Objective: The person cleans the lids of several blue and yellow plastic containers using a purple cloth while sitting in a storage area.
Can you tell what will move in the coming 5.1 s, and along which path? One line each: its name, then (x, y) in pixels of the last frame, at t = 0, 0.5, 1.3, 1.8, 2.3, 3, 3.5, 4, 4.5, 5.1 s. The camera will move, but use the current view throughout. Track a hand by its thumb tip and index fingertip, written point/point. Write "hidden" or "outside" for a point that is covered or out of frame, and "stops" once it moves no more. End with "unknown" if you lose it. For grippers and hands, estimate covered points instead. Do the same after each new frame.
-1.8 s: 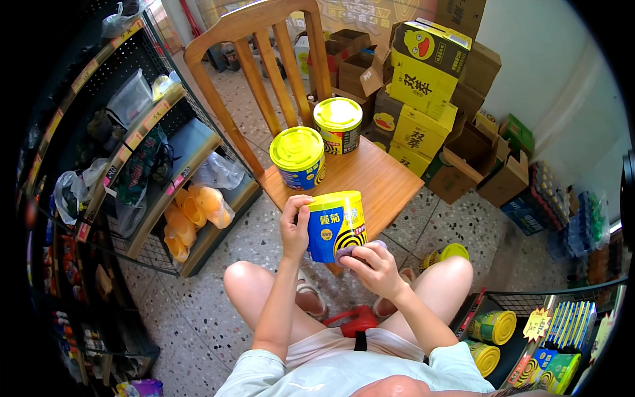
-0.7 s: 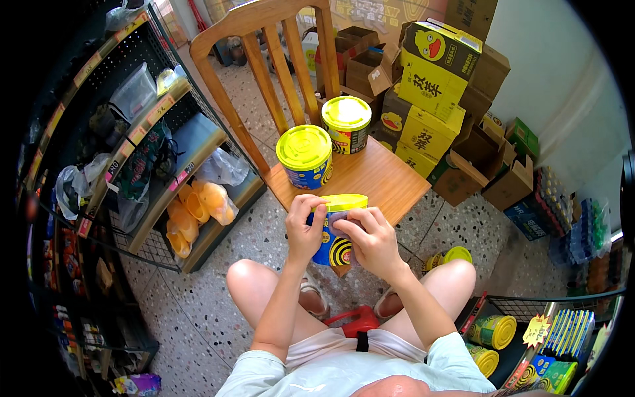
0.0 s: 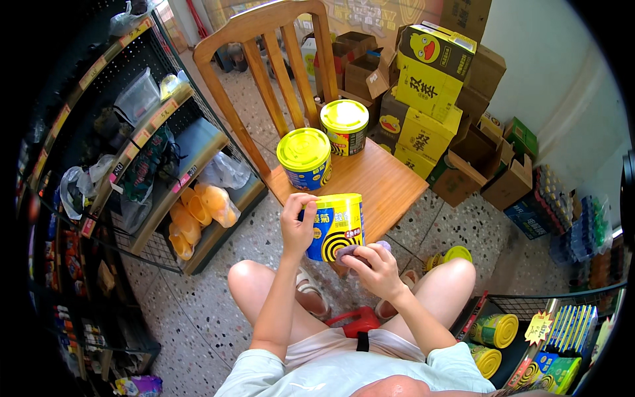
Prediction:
purple cloth: (359, 251) (350, 254) (336, 216) (342, 257) (359, 251) (349, 253) (347, 216) (350, 254) (359, 257) (362, 257)
left hand: (314, 201)/(315, 201) (302, 204)/(308, 203) (316, 204)/(315, 201) (313, 201)/(313, 200) (313, 202)/(316, 204) (328, 201)/(328, 200) (330, 203)/(328, 201) (323, 202)/(323, 201) (315, 204)/(318, 204) (320, 205)/(325, 204)
right hand: (354, 267)/(343, 258) (348, 269)/(338, 260) (345, 227)/(334, 216) (349, 271)/(338, 260) (352, 268)/(342, 260) (351, 267)/(340, 258) (352, 227)/(346, 216) (355, 269)/(343, 259) (362, 265)/(357, 258) (359, 273)/(348, 264)

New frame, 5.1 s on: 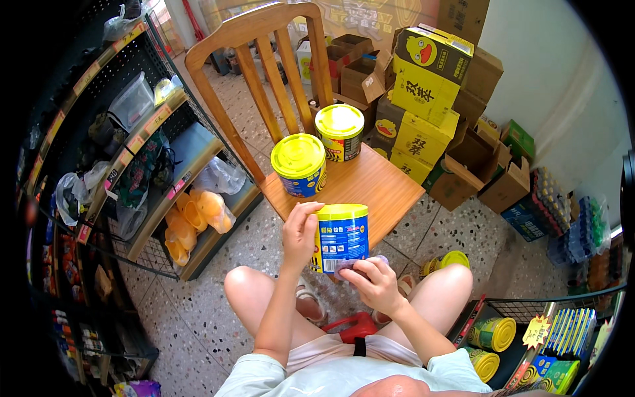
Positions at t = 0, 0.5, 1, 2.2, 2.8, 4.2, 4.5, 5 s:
purple cloth: (357, 265) (345, 239) (341, 249) (352, 262) (344, 255) (346, 267) (351, 265) (355, 266)
right hand: (354, 281)/(343, 272) (348, 250)/(341, 238) (347, 259)/(337, 249) (348, 275)/(341, 266) (350, 265)/(342, 256) (338, 284)/(327, 274) (345, 280)/(334, 272) (349, 282)/(339, 275)

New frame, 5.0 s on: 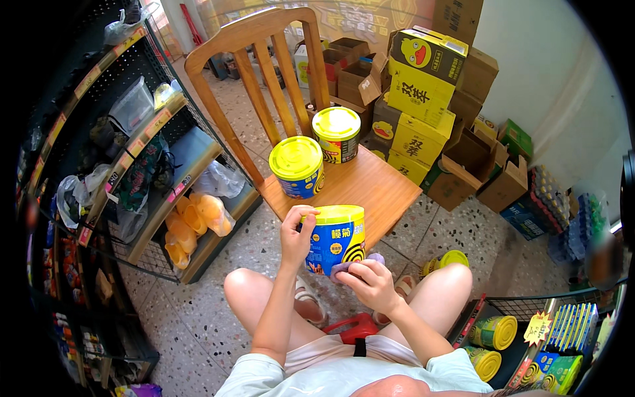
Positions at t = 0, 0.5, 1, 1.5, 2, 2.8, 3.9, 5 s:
purple cloth: (354, 266) (342, 235) (343, 264) (349, 264) (354, 261) (344, 262) (356, 263) (355, 266)
right hand: (349, 281)/(339, 274) (349, 244)/(342, 233) (348, 273)/(339, 264) (343, 278)/(331, 270) (350, 276)/(340, 269) (347, 275)/(338, 265) (355, 277)/(344, 271) (350, 283)/(339, 273)

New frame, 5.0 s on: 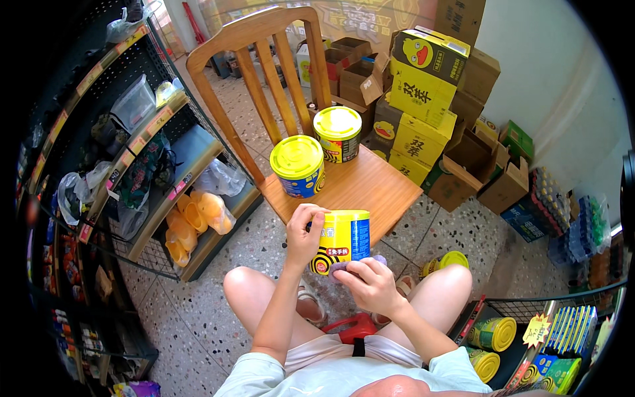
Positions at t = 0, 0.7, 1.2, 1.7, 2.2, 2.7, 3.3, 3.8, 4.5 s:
purple cloth: (354, 265) (342, 253) (356, 265) (358, 264) (348, 266) (340, 237) (348, 265) (345, 266) (353, 267)
left hand: (322, 211)/(325, 214) (323, 213)/(324, 215) (316, 212)/(319, 215) (303, 212)/(313, 214) (314, 212)/(321, 214) (315, 213)/(322, 215) (307, 210)/(316, 212) (315, 212)/(317, 213) (308, 214)/(313, 217)
right hand: (349, 282)/(338, 272) (348, 262)/(342, 252) (354, 281)/(344, 272) (353, 280)/(343, 270) (349, 277)/(340, 266) (344, 246)/(339, 234) (347, 280)/(338, 271) (340, 282)/(330, 272) (348, 282)/(342, 274)

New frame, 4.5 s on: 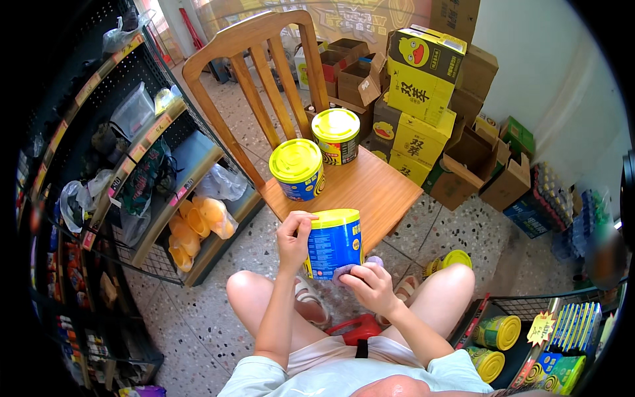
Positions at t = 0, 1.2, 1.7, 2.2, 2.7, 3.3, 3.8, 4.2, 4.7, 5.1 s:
purple cloth: (354, 269) (341, 239) (343, 272) (351, 267) (354, 269) (339, 242) (341, 272) (364, 276) (374, 216) (378, 211)
right hand: (350, 284)/(343, 277) (348, 244)/(341, 235) (350, 283)/(341, 274) (355, 274)/(350, 269) (352, 283)/(343, 274) (346, 247)/(339, 237) (349, 279)/(342, 273) (367, 271)/(363, 266) (379, 208)/(375, 197) (361, 213)/(365, 197)

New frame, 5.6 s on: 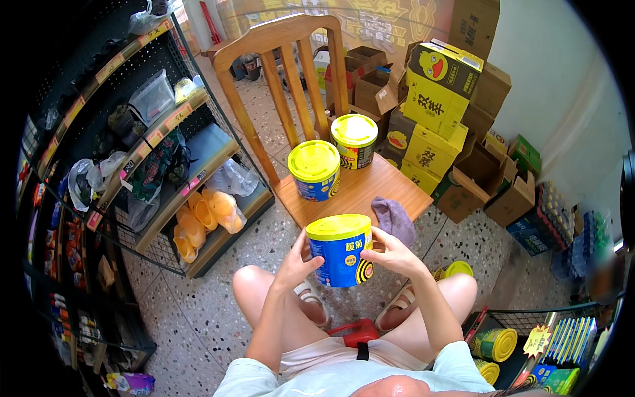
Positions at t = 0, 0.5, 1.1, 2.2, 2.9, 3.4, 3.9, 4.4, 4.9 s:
blue and yellow plastic tub with yellow lid: (340, 250) (332, 225) (312, 151) (311, 143) stops
plastic tub with lime-yellow lid: (456, 272) (456, 272) (456, 272) (456, 272) (456, 272) (456, 272) (443, 281) (457, 277) (477, 233)
left hand: (324, 256)/(313, 230) (323, 256)/(309, 209) (306, 182)/(288, 137) (306, 166)/(288, 135) (378, 209)/(379, 197) (463, 250)/(463, 236) (430, 283)/(439, 260) (440, 281)/(450, 255) (450, 254)/(450, 210)
right hand: (359, 254)/(358, 228) (357, 249)/(355, 197) (339, 171)/(333, 129) (333, 158)/(334, 128) (465, 217)/(470, 197) (469, 281)/(482, 268) (434, 300)/(459, 285) (448, 295)/(471, 278) (475, 265)/(497, 226)

